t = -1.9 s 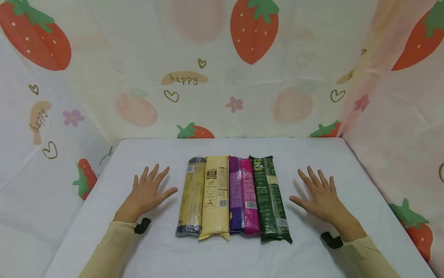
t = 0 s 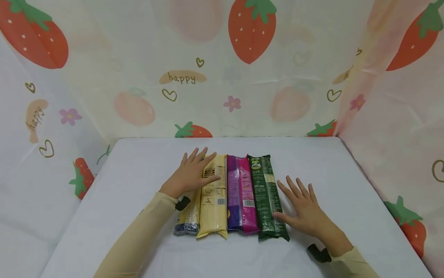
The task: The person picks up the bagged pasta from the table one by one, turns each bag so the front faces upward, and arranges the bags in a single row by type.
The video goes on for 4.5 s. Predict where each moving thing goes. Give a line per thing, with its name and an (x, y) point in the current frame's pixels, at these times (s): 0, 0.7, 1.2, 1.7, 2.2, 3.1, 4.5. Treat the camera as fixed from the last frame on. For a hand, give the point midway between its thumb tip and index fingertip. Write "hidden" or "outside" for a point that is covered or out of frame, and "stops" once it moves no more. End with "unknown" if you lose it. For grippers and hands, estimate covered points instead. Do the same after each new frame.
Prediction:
green and red pasta bag: (267, 196) (267, 196) (267, 196) (267, 196) (267, 196) (268, 196) (259, 190)
left hand: (215, 164) (235, 161) (245, 161) (255, 161) (255, 163) (255, 164) (246, 155)

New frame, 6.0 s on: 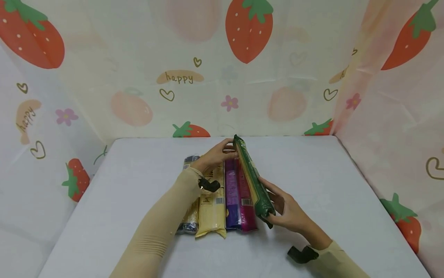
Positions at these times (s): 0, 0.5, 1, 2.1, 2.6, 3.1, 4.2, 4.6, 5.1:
green and red pasta bag: (253, 178) (254, 175) (250, 173) (248, 172) (248, 173) (255, 171) (264, 168) (268, 169) (268, 170)
left hand: (234, 146) (233, 143) (230, 142) (224, 140) (227, 141) (234, 138) (247, 141) (251, 145) (253, 148)
right hand: (255, 192) (256, 188) (255, 188) (259, 187) (257, 191) (261, 188) (267, 183) stops

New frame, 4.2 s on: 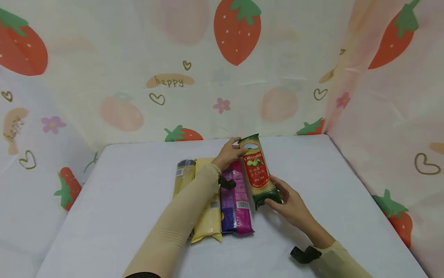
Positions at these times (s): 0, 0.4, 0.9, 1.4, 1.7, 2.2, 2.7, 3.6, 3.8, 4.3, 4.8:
left hand: (240, 143) (244, 146) (246, 149) (249, 150) (245, 151) (234, 151) (225, 159) (225, 163) stops
right hand: (261, 185) (264, 184) (264, 184) (266, 187) (266, 189) (258, 187) (243, 196) (231, 207) stops

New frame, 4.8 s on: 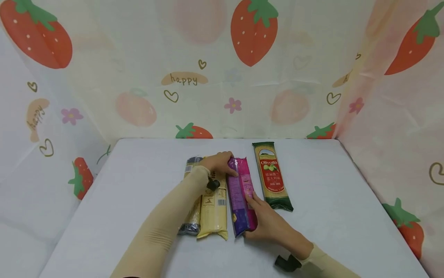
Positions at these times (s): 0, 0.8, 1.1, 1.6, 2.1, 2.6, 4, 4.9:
purple and pink pasta bag: (241, 195) (243, 189) (242, 186) (241, 183) (242, 180) (241, 178) stops
left hand: (233, 165) (231, 154) (226, 147) (226, 152) (225, 148) (223, 144) stops
right hand: (239, 209) (243, 206) (243, 204) (241, 199) (243, 196) (244, 191) stops

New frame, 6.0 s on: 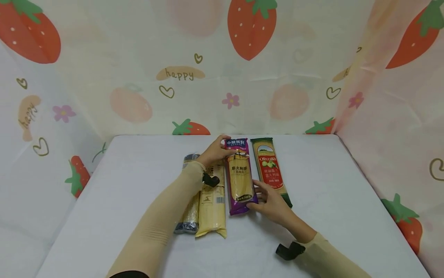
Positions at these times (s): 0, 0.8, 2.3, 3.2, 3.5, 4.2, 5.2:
left hand: (230, 144) (230, 145) (221, 149) (213, 157) stops
right hand: (245, 189) (244, 187) (235, 189) (212, 206) (209, 209) (206, 208) (211, 206)

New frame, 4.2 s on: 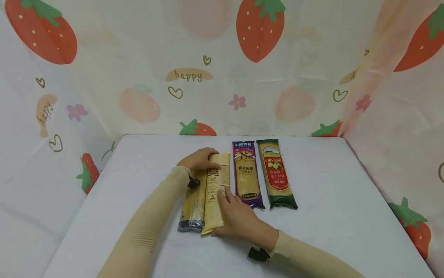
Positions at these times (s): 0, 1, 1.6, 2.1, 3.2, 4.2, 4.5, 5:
yellow pasta bag: (217, 192) (218, 193) (223, 188) (227, 183) (228, 176) (230, 174) (229, 171) (225, 172)
left hand: (219, 159) (219, 159) (220, 150) (214, 141) (215, 144) (211, 144) (209, 143) (207, 141)
right hand: (212, 206) (217, 205) (223, 202) (228, 198) (229, 188) (232, 183) (234, 181) (231, 184)

